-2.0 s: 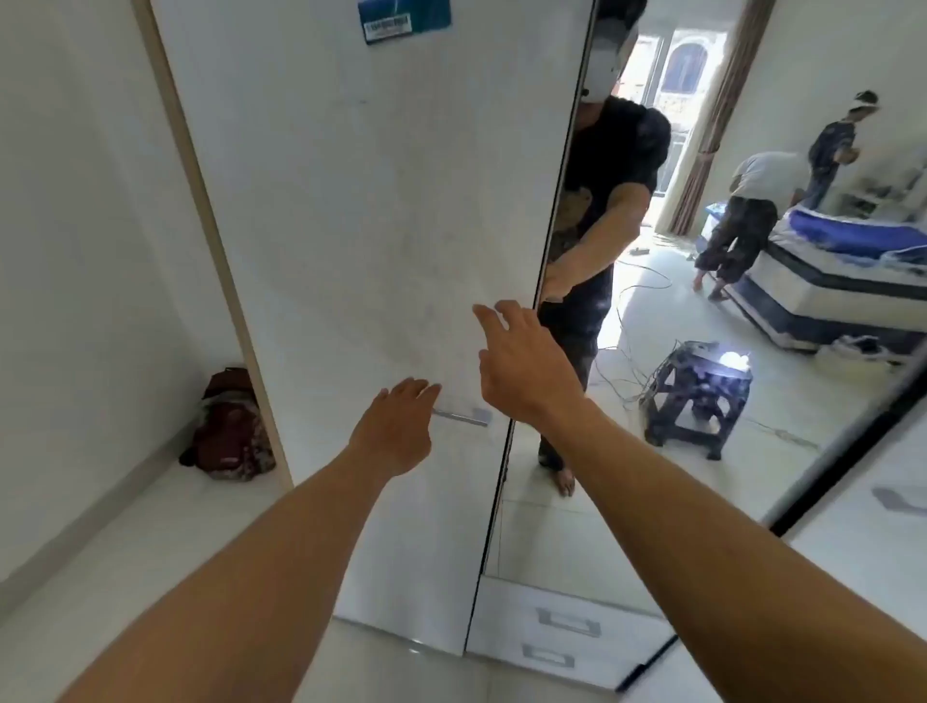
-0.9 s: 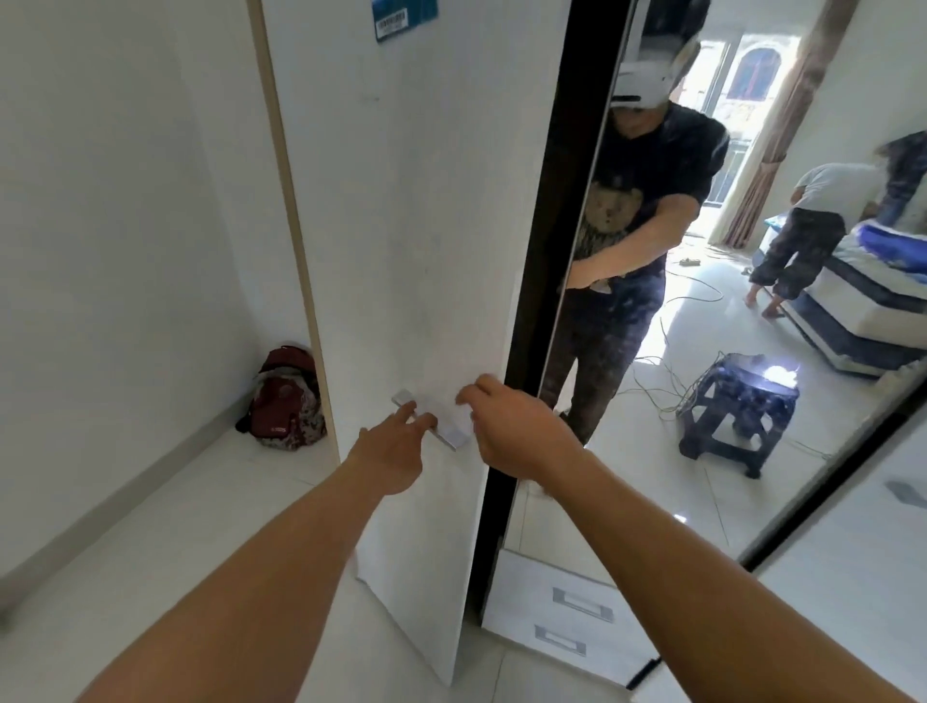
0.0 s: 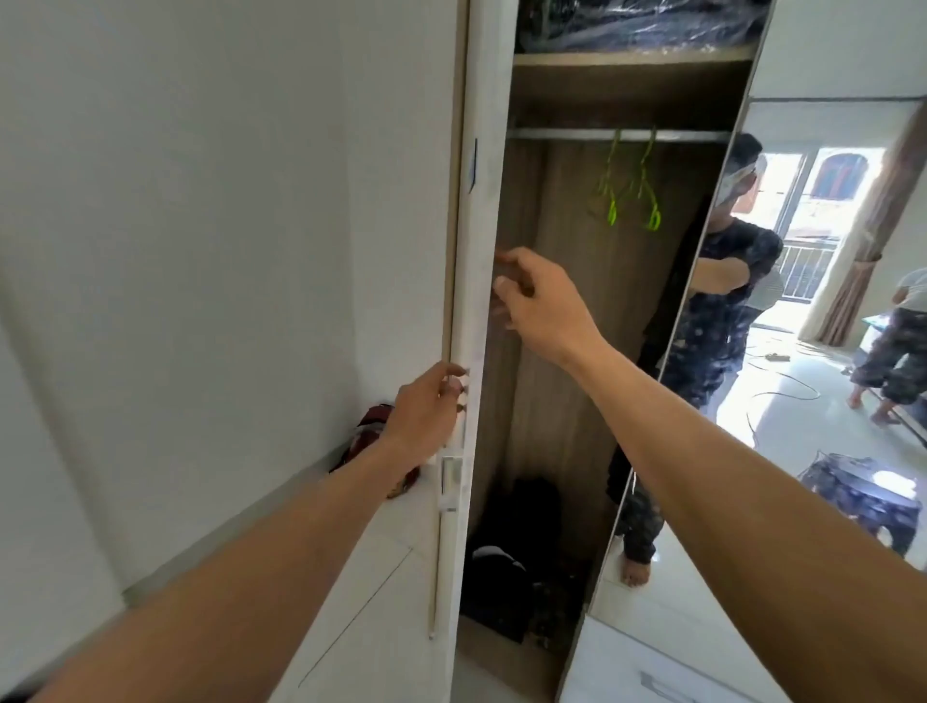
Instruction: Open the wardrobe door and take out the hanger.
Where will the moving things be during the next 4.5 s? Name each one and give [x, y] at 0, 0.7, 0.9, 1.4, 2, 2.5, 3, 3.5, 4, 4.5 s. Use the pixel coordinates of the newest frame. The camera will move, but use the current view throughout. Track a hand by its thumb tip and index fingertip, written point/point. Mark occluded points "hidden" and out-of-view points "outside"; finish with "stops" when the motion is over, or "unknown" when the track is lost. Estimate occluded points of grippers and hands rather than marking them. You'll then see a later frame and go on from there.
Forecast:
white wardrobe door: [472, 319] [386, 260] [369, 257] [357, 265] [320, 251] [439, 334] stops
mirrored wardrobe door: [804, 362] [804, 362] [804, 362] [804, 362] [804, 362] [804, 362] [872, 308] [844, 318] outside outside
left hand: [451, 380]/[469, 376] [313, 265]/[274, 189] [282, 278]/[275, 188] [278, 279]/[256, 200] [435, 263]/[437, 219] [627, 295]/[637, 269] [675, 316]/[691, 311] [694, 327]/[687, 338] [799, 386]/[782, 401] outside
right hand: [500, 278]/[491, 262] [368, 270]/[361, 202] [361, 265]/[350, 198] [359, 271]/[340, 211] [513, 261]/[495, 218] [694, 265]/[687, 213] [718, 262]/[705, 228] [733, 280]/[715, 230] [876, 315]/[837, 248] outside

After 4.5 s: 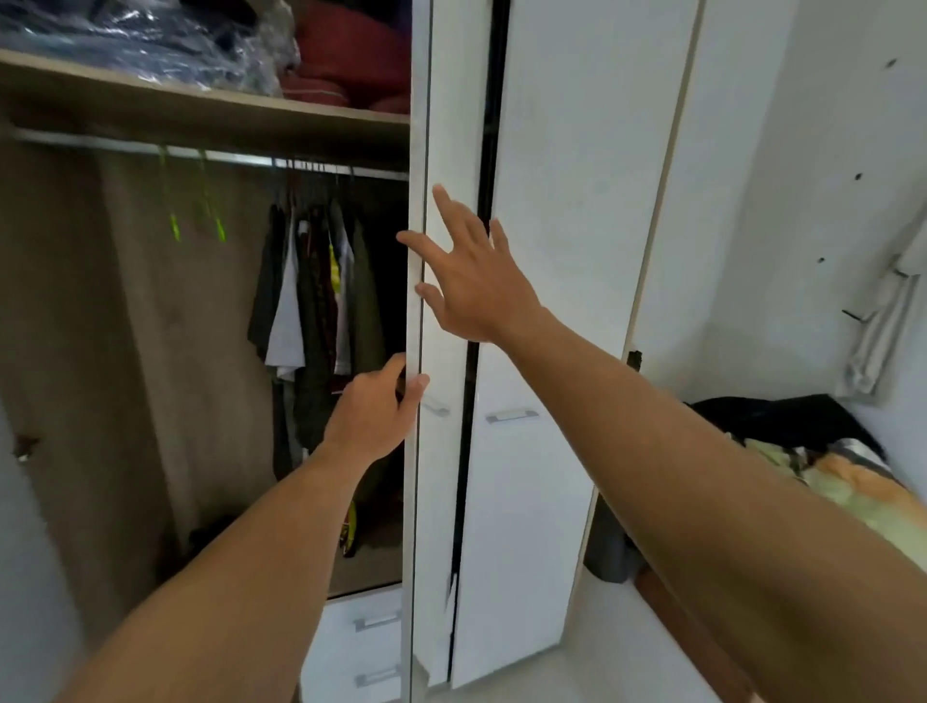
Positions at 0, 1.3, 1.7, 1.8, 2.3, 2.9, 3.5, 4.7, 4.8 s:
mirrored wardrobe door: [446, 312] [547, 286] [546, 284] [548, 281] [509, 223] stops
left hand: [425, 372]/[416, 378] [650, 356]/[616, 280] [605, 322]/[595, 268] [563, 307]/[558, 255] [316, 272]/[313, 216] [187, 243]/[182, 201] [191, 186]/[186, 183] [221, 177]/[212, 180] [223, 177]/[216, 181]
right hand: [419, 283]/[408, 231] [667, 259]/[654, 197] [640, 238]/[635, 190] [611, 226]/[602, 175] [367, 218]/[374, 163] [244, 232]/[249, 195] [224, 198]/[228, 190] [225, 212]/[226, 213] [229, 212]/[230, 214]

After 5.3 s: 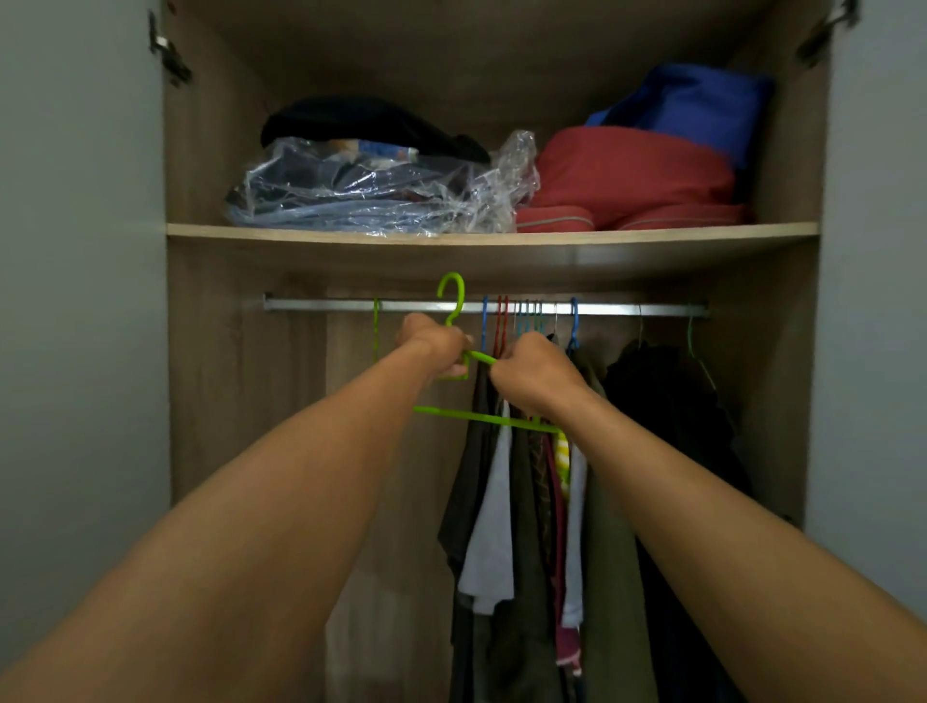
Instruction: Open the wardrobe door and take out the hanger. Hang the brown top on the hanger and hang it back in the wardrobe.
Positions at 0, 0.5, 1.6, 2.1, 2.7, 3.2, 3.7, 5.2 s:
green plastic hanger: [461, 370] [502, 392] hidden hidden hidden hidden hidden hidden
left hand: [470, 342]/[460, 345] [416, 390]/[415, 357] unknown
right hand: [500, 370]/[503, 384] [619, 385]/[607, 406] unknown

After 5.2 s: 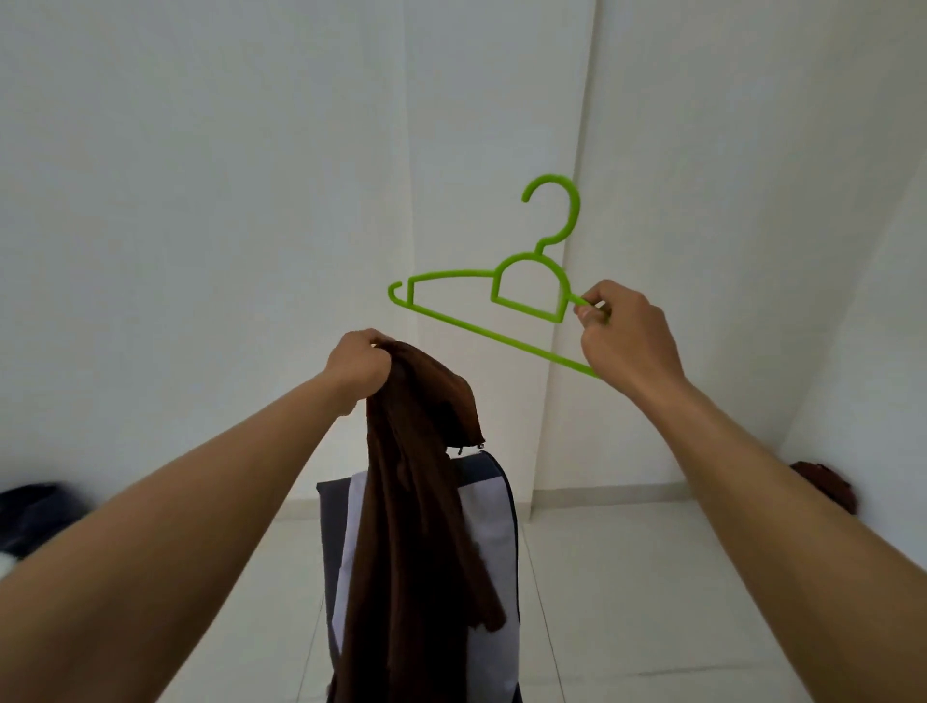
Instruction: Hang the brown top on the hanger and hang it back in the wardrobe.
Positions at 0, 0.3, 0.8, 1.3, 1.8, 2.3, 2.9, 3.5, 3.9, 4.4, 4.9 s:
green plastic hanger: [530, 296] [549, 239] [590, 181] [611, 210] [636, 176] [697, 169] [739, 182] [694, 224] [684, 219] [668, 256] [621, 284]
brown long-sleeved top: [413, 536] [403, 521] [338, 528] [303, 612] [300, 659] [343, 622] [321, 637] [286, 622] [322, 585] [288, 565] [277, 586]
left hand: [376, 358]/[399, 354] [413, 327]/[397, 319] [292, 272]/[319, 291] [326, 320]/[292, 346] [348, 378]/[297, 367] [316, 255]/[276, 307] [302, 351]/[345, 342] [319, 375]/[308, 375] [275, 289]/[239, 315] [305, 290]/[288, 278] [295, 299]/[312, 292]
right hand: [584, 306]/[576, 310] [614, 254]/[605, 260] [677, 198]/[664, 210] [729, 232]/[714, 248] [761, 192]/[749, 211] [827, 190]/[806, 213] [881, 197]/[861, 228] [819, 237]/[802, 263] [796, 230]/[791, 259] [775, 257]/[765, 284] [724, 286]/[721, 318]

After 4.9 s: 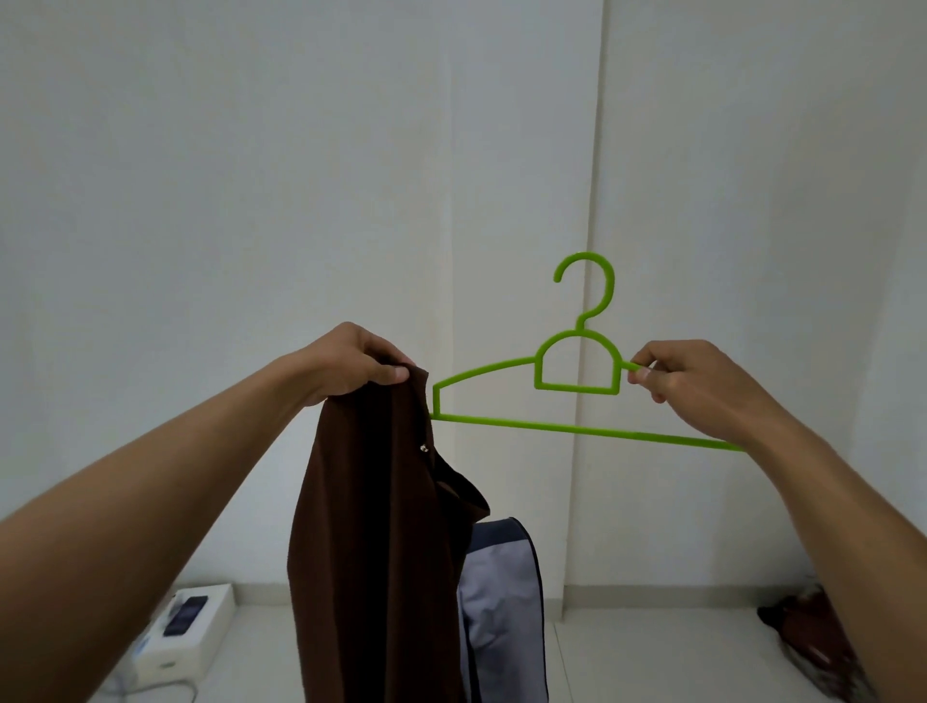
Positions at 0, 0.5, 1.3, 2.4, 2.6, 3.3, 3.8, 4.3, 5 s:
green plastic hanger: [578, 368] [612, 360] [606, 369] [616, 380] [613, 383] [580, 382] [547, 385] [532, 392] [485, 356]
brown long-sleeved top: [380, 551] [384, 552] [402, 561] [411, 538] [421, 543] [427, 544] [448, 537] [465, 554] [432, 540]
left hand: [405, 376]/[414, 372] [389, 380]/[395, 366] [418, 396]/[426, 382] [443, 349]/[446, 362] [457, 353]/[459, 367] [470, 353]/[469, 365] [493, 346]/[494, 360] [527, 322]/[531, 343] [475, 297]/[473, 316]
right hand: [631, 369]/[627, 385] [668, 362]/[663, 375] [663, 372]/[656, 385] [678, 391]/[671, 404] [670, 390]/[663, 402] [640, 392]/[633, 408] [598, 384]/[593, 400] [565, 392]/[563, 405] [533, 464]/[541, 474]

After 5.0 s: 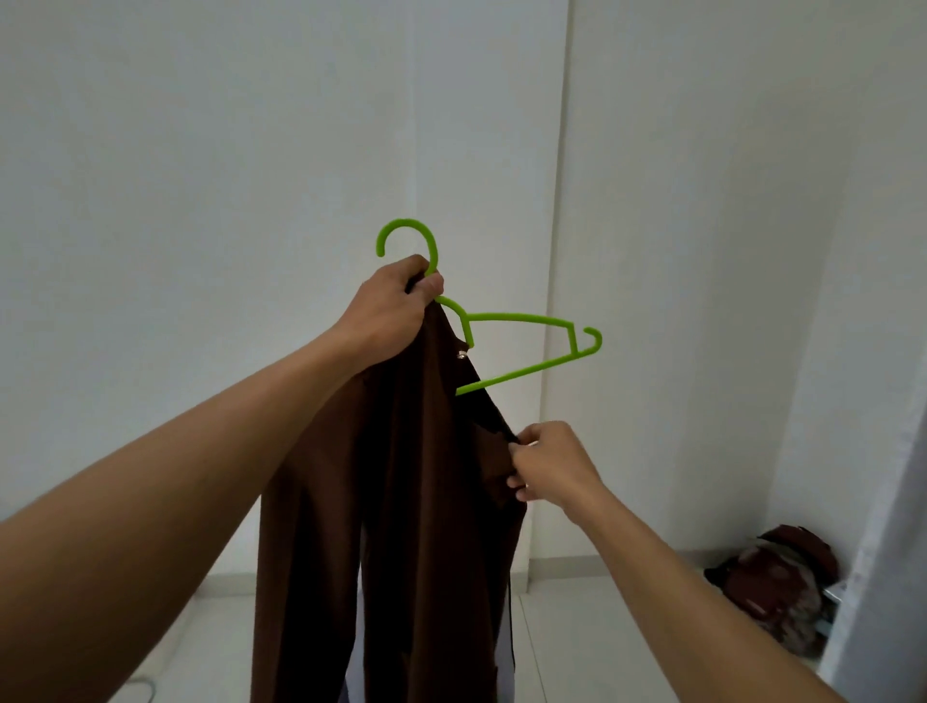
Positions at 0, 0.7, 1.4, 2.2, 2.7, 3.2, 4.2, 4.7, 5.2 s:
green plastic hanger: [452, 333] [405, 352] [429, 345] [446, 366] [494, 343] [485, 334] [585, 318] [784, 333] outside
brown long-sleeved top: [398, 522] [414, 523] [415, 527] [459, 546] [487, 544] [471, 550] [557, 549] [677, 595] outside
left hand: [441, 271]/[439, 292] [389, 318]/[376, 332] [421, 282]/[406, 305] [466, 304]/[455, 324] [441, 352]/[445, 350] [436, 342]/[442, 349] [483, 331]/[490, 337] [647, 336]/[655, 338] outside
right hand: [501, 442]/[508, 452] [567, 361]/[566, 366] [535, 381]/[533, 391] [513, 386]/[529, 403] [547, 367]/[557, 378] [596, 370]/[605, 394] [681, 338]/[692, 365] outside outside

